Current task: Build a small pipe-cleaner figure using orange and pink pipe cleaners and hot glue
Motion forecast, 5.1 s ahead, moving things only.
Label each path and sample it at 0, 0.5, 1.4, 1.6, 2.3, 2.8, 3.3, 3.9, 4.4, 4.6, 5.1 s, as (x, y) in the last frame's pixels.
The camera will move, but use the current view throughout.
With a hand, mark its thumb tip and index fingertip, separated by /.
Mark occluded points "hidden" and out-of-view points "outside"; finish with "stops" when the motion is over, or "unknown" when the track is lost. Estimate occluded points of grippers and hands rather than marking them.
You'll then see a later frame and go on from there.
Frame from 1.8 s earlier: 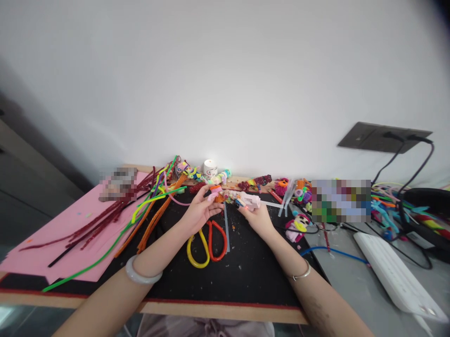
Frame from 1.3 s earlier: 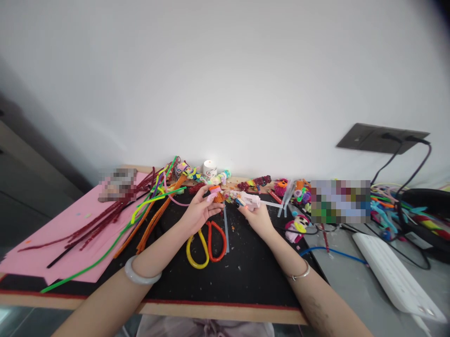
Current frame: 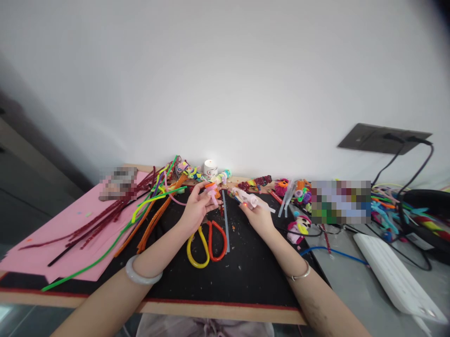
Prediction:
orange and pink pipe-cleaner figure: (212, 191) (213, 192) (222, 199) (222, 201) (224, 204) (223, 204) (224, 202) stops
left hand: (215, 193)/(210, 184) (216, 194)/(212, 185) (229, 209)/(223, 194) (230, 210)/(222, 195) (230, 214)/(224, 198) (230, 213)/(223, 199) (231, 211)/(224, 197) (231, 211)/(227, 197) (230, 210)/(228, 194) stops
right hand: (243, 204)/(242, 203) (241, 210)/(242, 194) (242, 202)/(241, 202) (240, 202)/(240, 204) (238, 206)/(237, 209) (236, 208)/(236, 213) (236, 207)/(237, 213) stops

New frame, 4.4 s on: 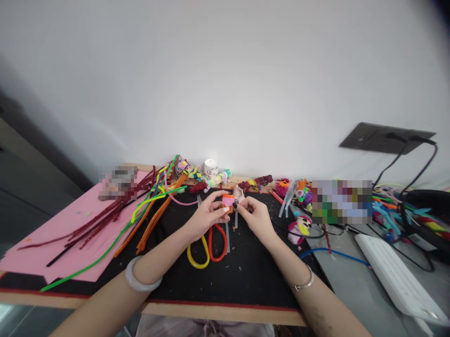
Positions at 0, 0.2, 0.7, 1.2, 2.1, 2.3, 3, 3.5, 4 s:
orange and pink pipe-cleaner figure: (228, 202) (228, 202) (228, 202) (228, 203) (228, 204) (228, 203) (226, 202) (225, 200) (221, 196)
left hand: (231, 210)/(229, 194) (230, 209)/(229, 194) (230, 207)/(229, 195) (227, 203)/(229, 196) (226, 202)/(229, 196) (227, 203)/(228, 196) (225, 203)/(229, 195) (224, 200)/(226, 192) (219, 196)/(218, 186)
right hand: (238, 205)/(239, 211) (237, 205)/(240, 211) (237, 205)/(238, 210) (237, 205)/(239, 211) (236, 206)/(239, 212) (236, 206)/(238, 212) (235, 211)/(238, 219) (237, 210)/(236, 220) (249, 211)/(248, 197)

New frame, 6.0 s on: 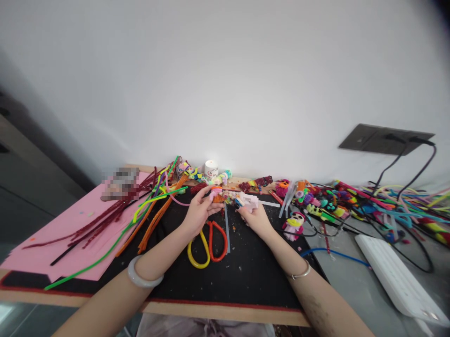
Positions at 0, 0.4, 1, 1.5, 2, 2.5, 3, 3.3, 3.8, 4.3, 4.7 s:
orange and pink pipe-cleaner figure: (217, 195) (216, 194) (215, 194) (212, 192) (221, 196) (225, 201) stops
left hand: (215, 195)/(214, 186) (214, 195)/(213, 185) (214, 194)/(212, 184) (211, 191)/(209, 181) (221, 199)/(222, 188) (226, 200)/(226, 192) (231, 211)/(227, 194) (231, 211)/(229, 195) stops

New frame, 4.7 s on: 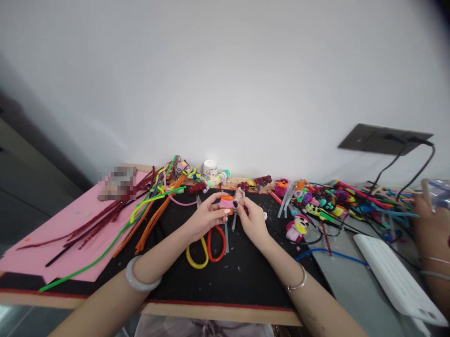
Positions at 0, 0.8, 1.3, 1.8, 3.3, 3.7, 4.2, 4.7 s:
right hand: (239, 205)/(239, 212) (238, 205)/(239, 213) (238, 206)/(238, 213) (239, 206)/(236, 206) (231, 213)/(235, 199) (231, 213)/(233, 205) (233, 211)/(234, 197) (232, 213)/(227, 201)

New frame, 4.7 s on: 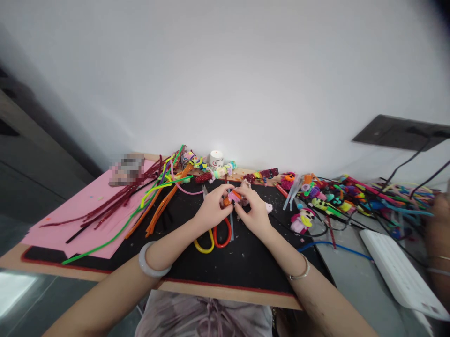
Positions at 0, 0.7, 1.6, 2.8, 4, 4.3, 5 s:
orange and pink pipe-cleaner figure: (233, 197) (234, 196) (234, 199) (230, 190) (232, 191) (230, 190) (223, 184)
left hand: (231, 205)/(236, 189) (231, 204)/(235, 188) (230, 208)/(235, 189) (234, 198)/(231, 183) (233, 195)/(232, 184) (232, 194)/(232, 183) (224, 186)/(223, 176)
right hand: (238, 203)/(234, 192) (237, 203)/(237, 186) (237, 206)/(231, 195) (238, 207)/(235, 183) (243, 199)/(240, 201) (244, 199)/(242, 204) (251, 203)/(251, 188)

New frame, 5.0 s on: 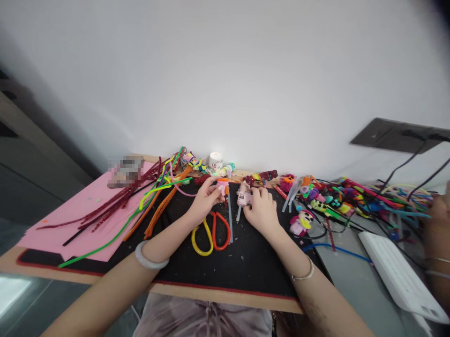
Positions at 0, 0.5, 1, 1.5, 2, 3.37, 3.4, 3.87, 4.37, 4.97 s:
orange and pink pipe-cleaner figure: (222, 186) (220, 184) (220, 183) (222, 185) (221, 185) (220, 184) (220, 184) (220, 183) (215, 179) (228, 189)
left hand: (223, 188)/(222, 178) (222, 186)/(221, 176) (221, 185)/(218, 175) (222, 186)/(220, 177) (221, 186)/(220, 177) (221, 186)/(220, 176) (221, 186)/(220, 176) (220, 185)/(218, 176) (216, 182)/(213, 173) (226, 192)/(229, 181)
right hand: (249, 205)/(250, 190) (251, 205)/(253, 196) (242, 200)/(239, 193) (241, 201)/(239, 196) (242, 200)/(240, 192) (243, 200)/(242, 200) (243, 200)/(242, 200) (243, 200)/(241, 198) (247, 198)/(248, 195) (232, 209)/(237, 205)

